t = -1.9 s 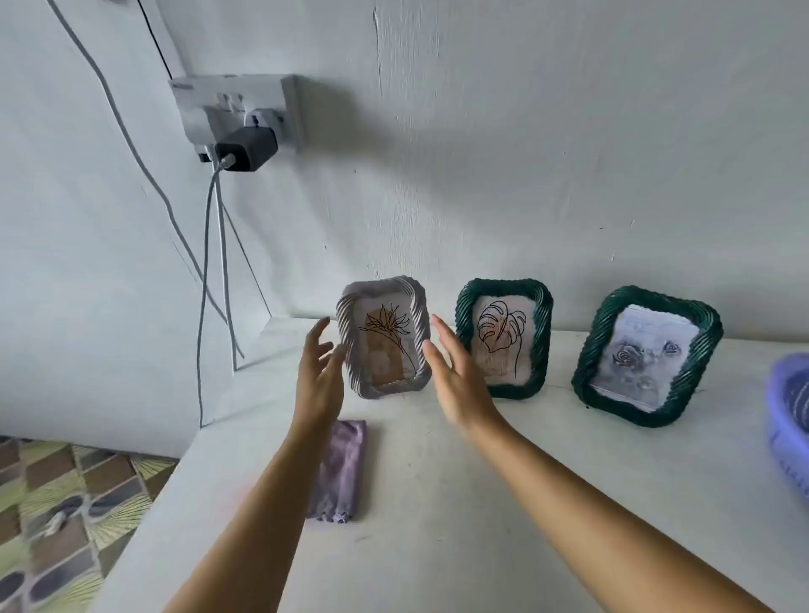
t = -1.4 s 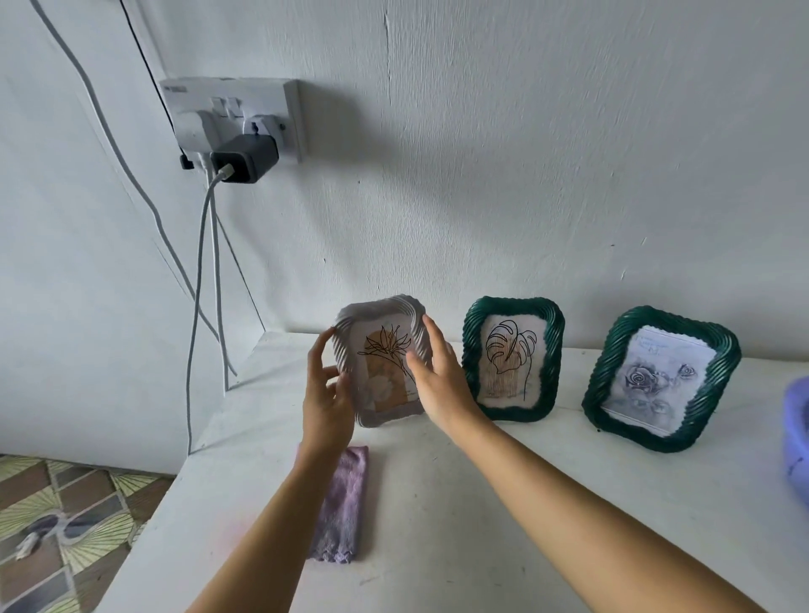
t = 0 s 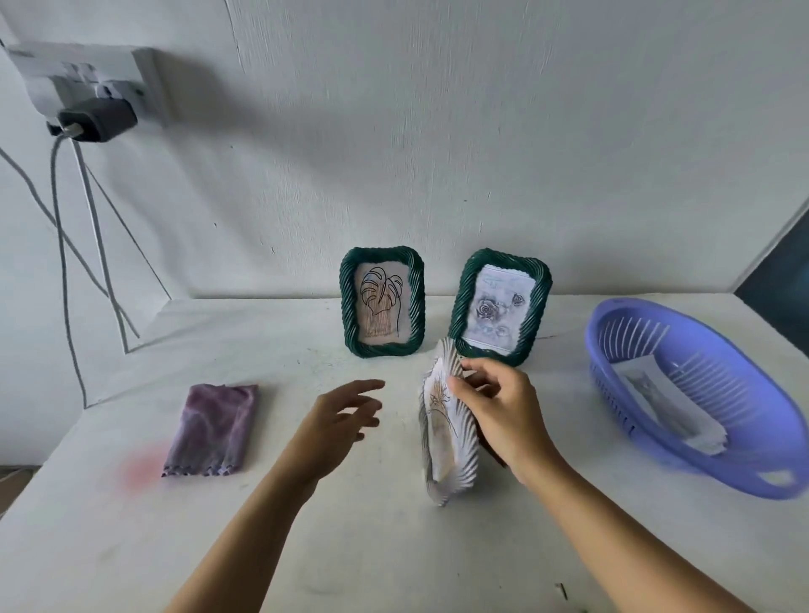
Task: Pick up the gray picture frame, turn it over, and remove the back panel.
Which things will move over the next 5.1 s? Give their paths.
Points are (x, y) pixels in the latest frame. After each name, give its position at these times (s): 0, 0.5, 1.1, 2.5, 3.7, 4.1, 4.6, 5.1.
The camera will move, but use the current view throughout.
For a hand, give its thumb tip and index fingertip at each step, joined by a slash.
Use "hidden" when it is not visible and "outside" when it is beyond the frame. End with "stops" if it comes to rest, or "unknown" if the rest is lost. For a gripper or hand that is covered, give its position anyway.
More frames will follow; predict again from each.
gray picture frame: (449, 422) (391, 422) (392, 439) (398, 440) stops
left hand: (373, 402)/(386, 385) (382, 413)/(387, 367) (367, 447)/(359, 418) (372, 420)/(364, 384) (365, 479)/(358, 431) (355, 475)/(358, 435) (357, 478)/(361, 434) (407, 440)/(395, 417)
right hand: (449, 379)/(454, 369) (405, 389)/(399, 373) (394, 445)/(394, 414) (417, 418)/(423, 387) (432, 474)/(434, 436) (440, 466)/(436, 445) (443, 468)/(435, 445) (439, 431)/(438, 408)

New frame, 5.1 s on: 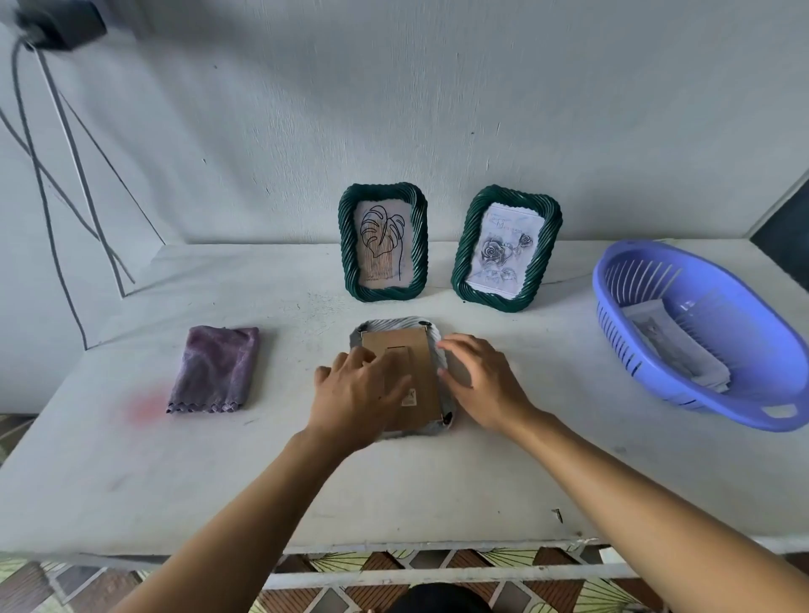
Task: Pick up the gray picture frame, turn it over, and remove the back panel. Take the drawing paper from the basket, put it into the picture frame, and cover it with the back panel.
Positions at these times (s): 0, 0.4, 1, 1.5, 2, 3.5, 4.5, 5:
brown cardboard back panel: (399, 378) (402, 374) (405, 363) (311, 357) (318, 390) stops
orange flower drawing paper: hidden hidden hidden (402, 376) (402, 376) (403, 375) (396, 368) (477, 326)
left hand: (409, 375)/(397, 357) (425, 375)/(399, 350) (407, 361)/(402, 334) (320, 350)/(312, 328) (334, 387)/(322, 364) (381, 346)/(374, 318) (377, 339)/(386, 318) (442, 301)/(448, 281)
right hand: (441, 370)/(440, 349) (444, 368)/(439, 349) (443, 370)/(430, 350) (444, 372)/(426, 356) (444, 369)/(428, 357) (404, 355)/(411, 328) (477, 328)/(477, 303) (593, 335)/(594, 297)

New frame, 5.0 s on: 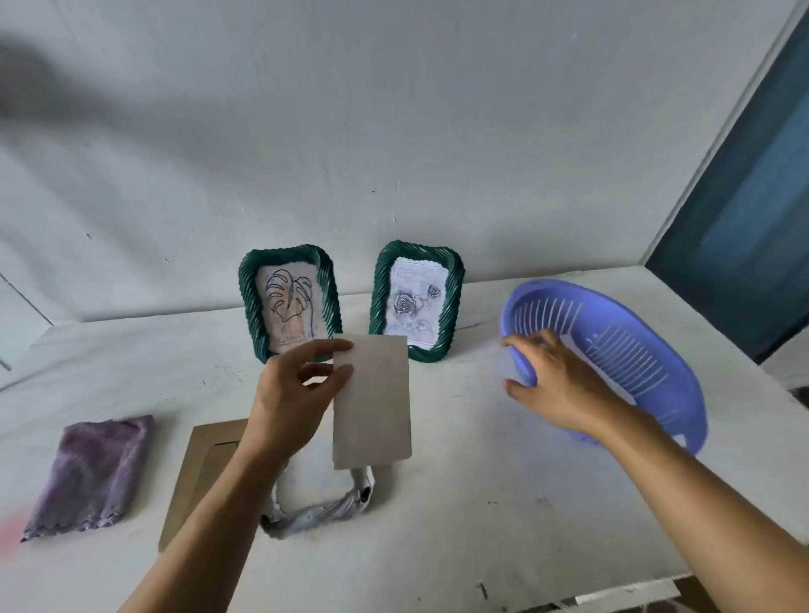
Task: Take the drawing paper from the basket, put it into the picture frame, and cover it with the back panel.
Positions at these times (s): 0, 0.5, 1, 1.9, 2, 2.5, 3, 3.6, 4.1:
orange flower drawing paper: (372, 401) (484, 411) (510, 430) stops
cat drawing paper: (583, 379) (583, 379) (583, 379) (583, 379) (583, 379) (570, 393) (561, 398) (563, 402) (568, 381)
purple plastic basket: (604, 367) (621, 361) (625, 361) (603, 377) (602, 377) (589, 383) stops
left hand: (346, 369)/(351, 348) (467, 397)/(460, 368) (479, 418)/(475, 393) (514, 437)/(495, 412) (515, 437)/(494, 409) (514, 359)/(504, 335) (535, 368)/(501, 325) (540, 368)/(499, 324) (542, 369)/(500, 326)
right hand: (506, 383)/(504, 343) (547, 358)/(534, 326) (542, 367)/(531, 334) (506, 392)/(498, 354) (504, 393)/(498, 355) (559, 357)/(553, 331) (555, 386)/(542, 344) (569, 350)/(562, 354) (572, 331)/(580, 335)

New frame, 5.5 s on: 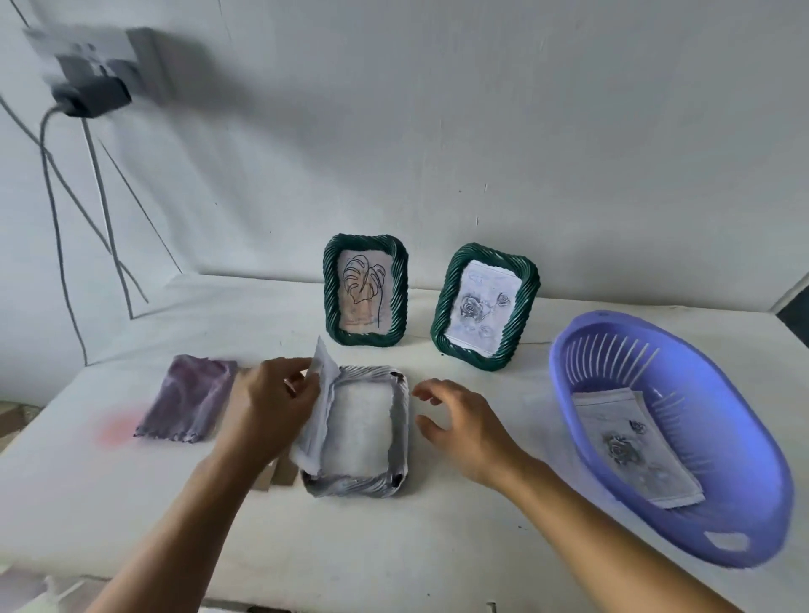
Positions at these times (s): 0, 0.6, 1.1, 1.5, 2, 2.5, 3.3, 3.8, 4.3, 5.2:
cat drawing paper: (316, 407) (341, 422) (338, 426) (339, 422) (335, 420) (330, 423) (324, 428) (319, 432) (315, 431) (308, 428)
left hand: (313, 374)/(319, 385) (389, 399)/(364, 366) (351, 442)/(363, 409) (353, 436)/(359, 405) (347, 439)/(362, 397) (346, 442)/(363, 398) (330, 462)/(350, 402) stops
right hand: (419, 418)/(412, 391) (393, 427)/(391, 396) (394, 429)/(393, 398) (394, 429)/(386, 396) (395, 430)/(387, 403) (383, 436)/(388, 403) (380, 440)/(387, 402) (378, 450)/(377, 422) (382, 449)/(384, 425) (387, 450)/(377, 430)

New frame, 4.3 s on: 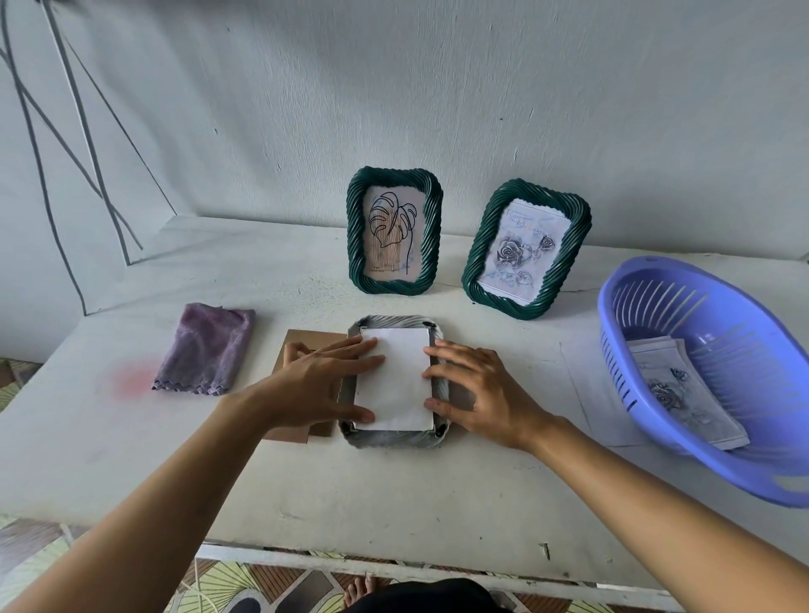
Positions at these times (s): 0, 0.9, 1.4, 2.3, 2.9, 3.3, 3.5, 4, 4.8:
brown cardboard back panel: (303, 383) (303, 383) (303, 383) (307, 382) (306, 371) (385, 381) (393, 384) (394, 387) (390, 378)
left hand: (374, 414)/(387, 353) (375, 414)/(387, 351) (376, 413)/(387, 352) (320, 397)/(309, 360) (300, 363)/(317, 332) (384, 385)/(383, 364) (400, 388)/(391, 375) (373, 421)/(385, 363) (382, 430)/(376, 369)

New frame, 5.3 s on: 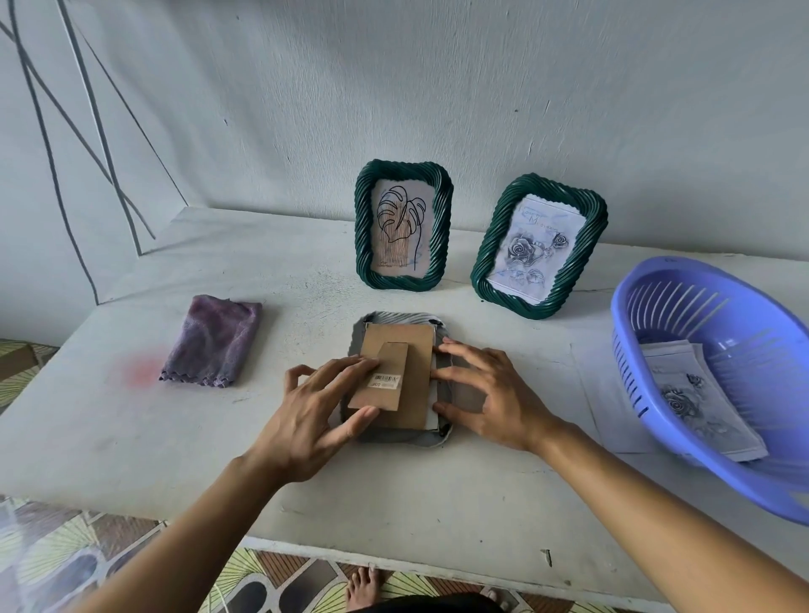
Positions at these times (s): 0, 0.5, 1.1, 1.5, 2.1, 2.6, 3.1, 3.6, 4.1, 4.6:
left hand: (371, 399)/(378, 360) (382, 393)/(384, 359) (386, 388)/(388, 358) (380, 401)/(392, 363) (370, 424)/(385, 369) (373, 421)/(374, 378) (378, 434)/(374, 379) (392, 431)/(385, 368) (386, 407)/(388, 364) (386, 434)/(388, 373)
right hand: (437, 400)/(429, 369) (434, 405)/(443, 354) (437, 403)/(443, 359) (437, 400)/(442, 369) (437, 404)/(439, 376) (439, 413)/(440, 383) (437, 412)/(439, 388) (439, 419)/(439, 389) (438, 420)/(438, 396) (437, 415)/(440, 407)

